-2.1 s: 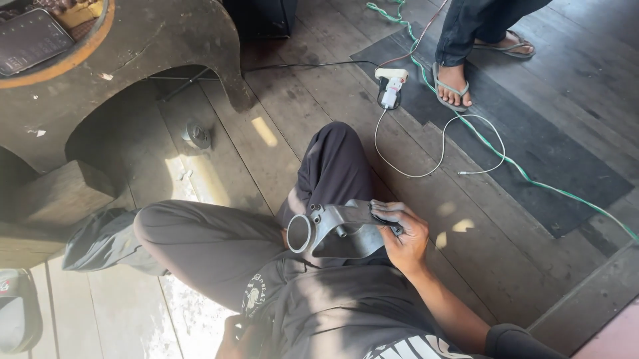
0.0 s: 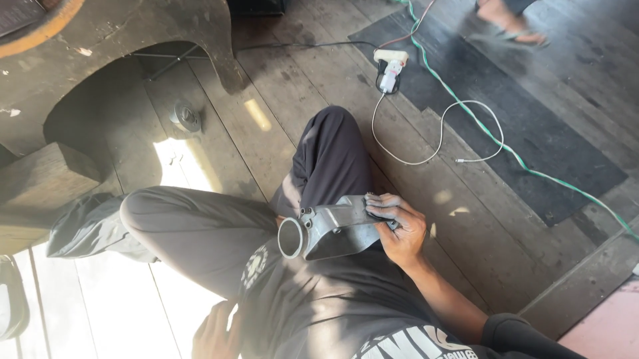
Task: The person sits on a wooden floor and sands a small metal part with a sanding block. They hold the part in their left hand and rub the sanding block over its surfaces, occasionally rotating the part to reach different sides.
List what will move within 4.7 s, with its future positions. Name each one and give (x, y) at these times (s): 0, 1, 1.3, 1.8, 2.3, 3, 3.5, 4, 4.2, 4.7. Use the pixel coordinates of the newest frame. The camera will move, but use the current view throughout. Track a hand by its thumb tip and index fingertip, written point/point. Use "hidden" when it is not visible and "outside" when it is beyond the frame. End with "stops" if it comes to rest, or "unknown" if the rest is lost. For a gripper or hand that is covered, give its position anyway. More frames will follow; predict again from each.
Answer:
gray metal housing: (334, 228) (350, 215) (346, 212) (323, 219) (293, 246) (299, 243) (310, 246) (310, 243) stops
small dark sandpaper piece: (380, 215) (401, 208) (397, 207) (367, 210) hidden hidden hidden hidden hidden hidden
left hand: (240, 309)/(247, 303) (316, 256)/(309, 248) (276, 282)/(276, 263) (280, 283)/(298, 258) (219, 278)/(273, 229) (310, 295)/(279, 256) (319, 292)/(296, 249) (324, 293)/(299, 248) stops
right hand: (364, 211)/(365, 210) (381, 198)/(386, 200) (383, 203)/(386, 201) (349, 203)/(359, 205) (316, 219)/(319, 227) (307, 243)/(306, 249) (315, 228)/(309, 232) (309, 226)/(305, 224) (314, 209)/(307, 205) (315, 204)/(314, 202)

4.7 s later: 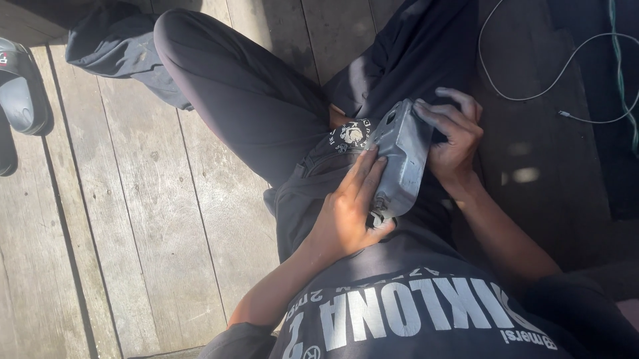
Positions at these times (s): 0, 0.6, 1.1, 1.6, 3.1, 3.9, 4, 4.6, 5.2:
gray metal housing: (400, 158) (397, 158) (396, 154) (394, 153) (390, 151) stops
small dark sandpaper piece: hidden hidden (425, 134) hidden hidden (430, 127) (436, 129) (449, 101) hidden
left hand: (397, 224)/(384, 161) (391, 219)/(381, 158) (395, 216)/(376, 157) (388, 209)/(372, 154) (392, 206)/(367, 148) (396, 206)/(367, 149) (393, 209)/(364, 150) (386, 214)/(362, 155) (385, 213)/(364, 157)
right hand: (414, 115)/(413, 112) (413, 132)/(413, 134) (417, 125)/(416, 134) (402, 148)/(403, 155) (406, 113)/(409, 117) (415, 103)/(421, 124) (419, 105)/(426, 128) (449, 100)/(453, 99) (416, 124)/(415, 132)

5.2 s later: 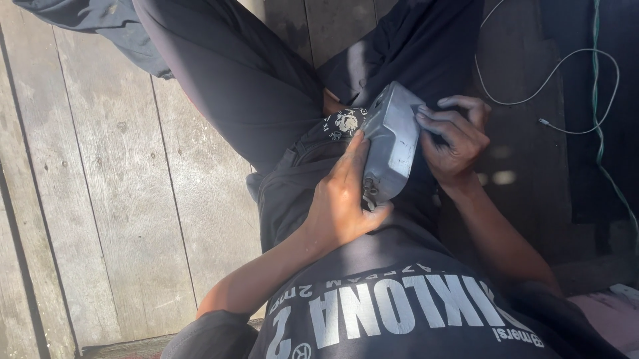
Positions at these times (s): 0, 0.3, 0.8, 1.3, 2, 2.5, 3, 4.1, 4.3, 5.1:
gray metal housing: (390, 142) (387, 139) (393, 136) (392, 142) (386, 138) (383, 151) (387, 153) (383, 154) stops
small dark sandpaper piece: hidden hidden hidden hidden (437, 106) (411, 119) (411, 112) hidden hidden hidden
left hand: (383, 203)/(365, 143) (383, 201)/(361, 138) (393, 196)/(366, 129) (395, 196)/(374, 112) (391, 197)/(362, 112) (383, 210)/(357, 124) (381, 212)/(361, 128) (378, 216)/(362, 138) stops
right hand: (418, 113)/(416, 120) (405, 119)/(406, 127) (395, 149)/(394, 151) (394, 140)/(397, 140) (445, 101)/(441, 108) (426, 132)/(413, 125) (425, 151)/(405, 129) (418, 147)/(389, 122) (418, 171)/(385, 136) (413, 163)/(383, 110)

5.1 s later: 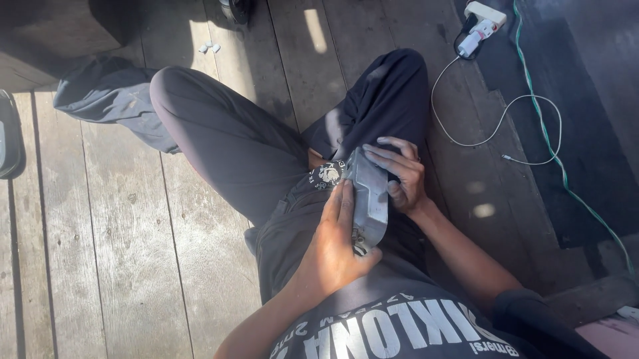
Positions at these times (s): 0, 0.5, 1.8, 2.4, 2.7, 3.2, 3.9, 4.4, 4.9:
left hand: (373, 251)/(348, 180) (370, 250)/(342, 180) (371, 247)/(344, 179) (371, 249)/(344, 181) (371, 250)/(345, 181) (370, 249)/(344, 178) (370, 246)/(342, 178) (379, 237)/(344, 177) (374, 239)/(346, 172)
right hand: (393, 199)/(364, 159) (397, 213)/(356, 172) (398, 197)/(363, 165) (390, 203)/(371, 170) (389, 198)/(368, 175) (379, 191)/(375, 180) (396, 220)/(367, 179) (397, 207)/(368, 175) (389, 220)/(360, 180)

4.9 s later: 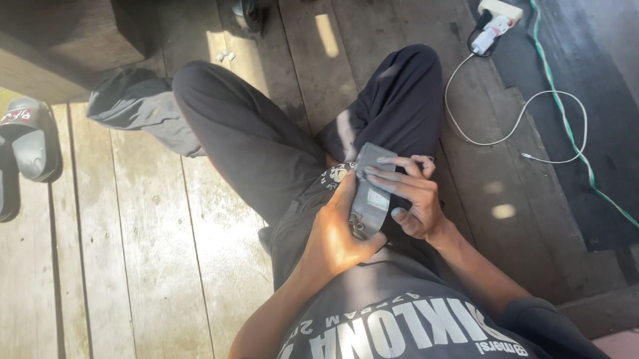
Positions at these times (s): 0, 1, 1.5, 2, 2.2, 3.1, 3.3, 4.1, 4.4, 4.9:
gray metal housing: (371, 191) (392, 197) (385, 191) (382, 188) (381, 188) (378, 189) (379, 186) (381, 184) (380, 187) (374, 185)
small dark sandpaper piece: hidden hidden hidden hidden (392, 163) (394, 151) (394, 149) hidden hidden hidden
left hand: (381, 237)/(355, 171) (393, 241)/(374, 169) (386, 236)/(366, 164) (382, 236)/(363, 167) (382, 237)/(362, 168) (380, 234)/(359, 167) (380, 233)/(359, 167) (386, 239)/(364, 170) (384, 238)/(361, 173) (382, 234)/(354, 172)
right hand: (397, 218)/(369, 179) (422, 198)/(392, 167) (409, 204)/(387, 166) (414, 181)/(391, 159) (412, 195)/(386, 168) (398, 199)/(379, 170) (400, 176)/(384, 159) (417, 186)/(392, 158) (415, 199)/(384, 168) (404, 184)/(376, 153)

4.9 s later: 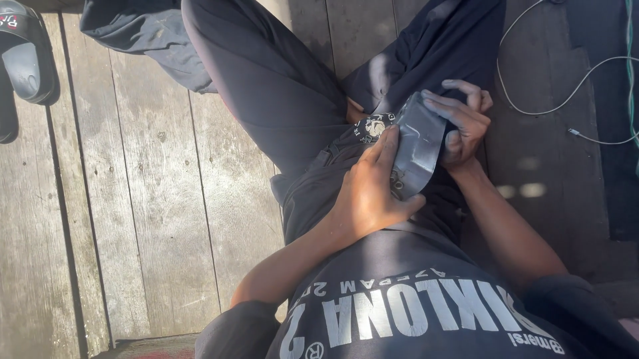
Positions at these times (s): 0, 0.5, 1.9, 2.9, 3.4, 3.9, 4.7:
right hand: (454, 147)/(422, 108) (453, 147)/(416, 107) (452, 189)/(409, 144) (451, 142)/(418, 117) (458, 150)/(436, 114) (454, 155)/(424, 118) (452, 143)/(432, 110)

